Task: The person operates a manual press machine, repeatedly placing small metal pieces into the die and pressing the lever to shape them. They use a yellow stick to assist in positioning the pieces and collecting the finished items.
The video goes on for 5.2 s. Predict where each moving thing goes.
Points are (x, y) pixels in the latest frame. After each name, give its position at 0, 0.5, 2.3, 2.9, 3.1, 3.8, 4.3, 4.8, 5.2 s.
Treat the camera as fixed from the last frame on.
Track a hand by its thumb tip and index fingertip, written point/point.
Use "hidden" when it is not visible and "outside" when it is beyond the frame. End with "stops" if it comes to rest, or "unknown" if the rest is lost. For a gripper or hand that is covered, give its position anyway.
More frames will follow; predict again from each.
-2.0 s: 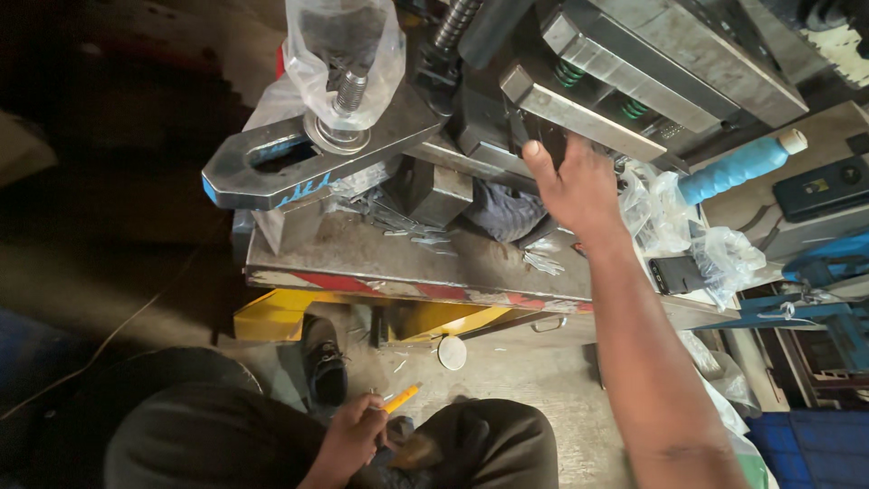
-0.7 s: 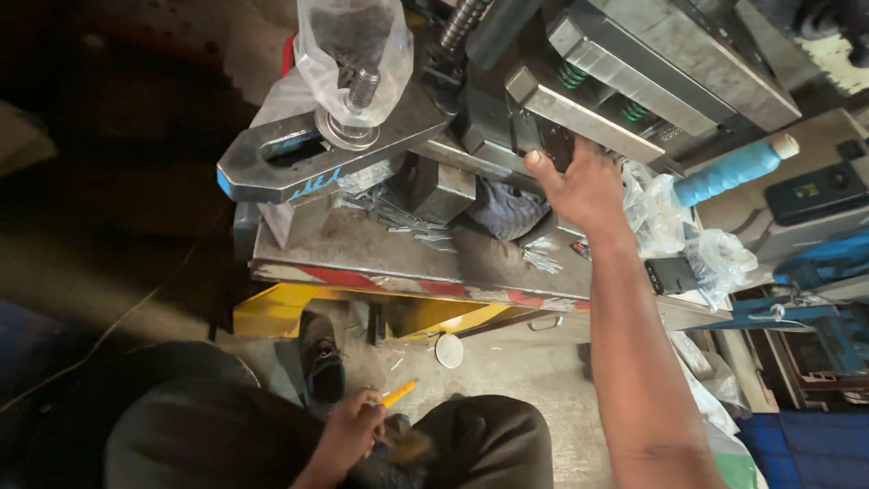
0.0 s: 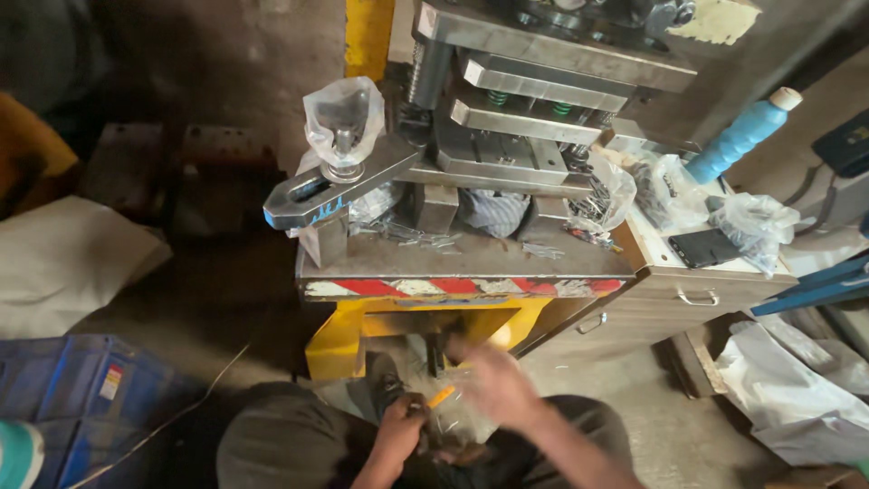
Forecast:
yellow stick: (439, 398) (425, 405) (460, 224) (441, 168) (443, 168) (421, 159) (454, 170) (389, 397) (402, 400)
left hand: (430, 403)/(433, 395) (415, 411)/(418, 408) (433, 251)/(429, 239) (423, 179)/(426, 170) (427, 177)/(428, 171) (408, 160)/(404, 162) (428, 182)/(429, 177) (366, 412)/(368, 406) (386, 407)/(387, 400)
right hand: (459, 380)/(458, 347) (426, 462)/(420, 437) (410, 411)/(410, 407) (416, 430)/(420, 419) (416, 430)/(418, 417) (416, 431)/(420, 422) (420, 428)/(420, 414) (522, 258)/(538, 219) (510, 216)/(524, 153)

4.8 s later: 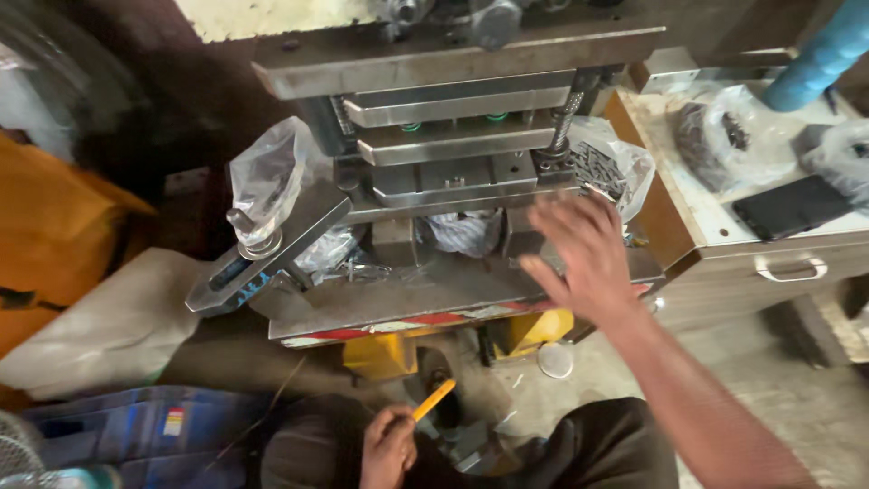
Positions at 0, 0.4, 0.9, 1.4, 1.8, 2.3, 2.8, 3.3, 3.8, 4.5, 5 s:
yellow stick: (432, 401) (447, 401) (456, 402) (451, 402) (447, 402) (442, 405) (447, 404) (453, 402) (447, 403) (455, 401) (479, 395)
left hand: (410, 417)/(411, 410) (432, 409)/(432, 402) (441, 414)/(442, 406) (435, 416)/(437, 409) (430, 417)/(432, 412) (424, 423)/(426, 415) (434, 416)/(435, 410) (438, 414)/(439, 407) (431, 416)/(432, 407) (440, 413)/(441, 405) (462, 412)/(465, 410)
right hand: (527, 263)/(538, 219) (512, 215)/(515, 141) (519, 215)/(539, 150) (541, 191)/(545, 175) (536, 189)/(543, 180) (666, 174)/(679, 173) (546, 221)/(552, 190) (511, 198)/(512, 160) (528, 180)/(524, 174) (505, 213)/(536, 151) (526, 174)/(543, 114)

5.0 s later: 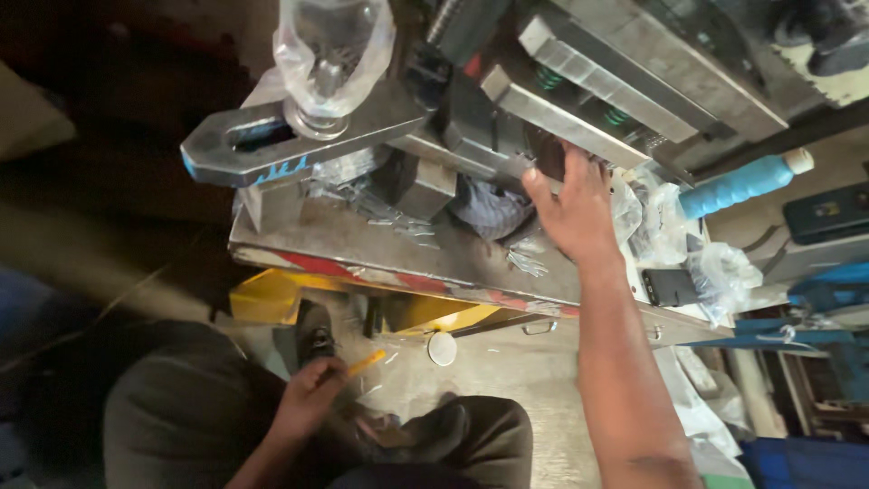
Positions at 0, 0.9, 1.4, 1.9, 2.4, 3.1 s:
yellow stick: (364, 364) (366, 364) (349, 373) (335, 372) (287, 364) (299, 367)
small metal strip: hidden hidden hidden (504, 263) (465, 250) (447, 257)
left hand: (341, 377)/(344, 375) (340, 383)/(343, 377) (328, 390)/(330, 385) (312, 390)/(314, 383) (280, 354)/(282, 348) (282, 369)/(286, 363)
right hand: (528, 177)/(563, 131) (529, 171)/(569, 132) (543, 281)/(546, 272) (516, 272)/(521, 265) (473, 260)/(478, 256) (459, 269)/(463, 259)

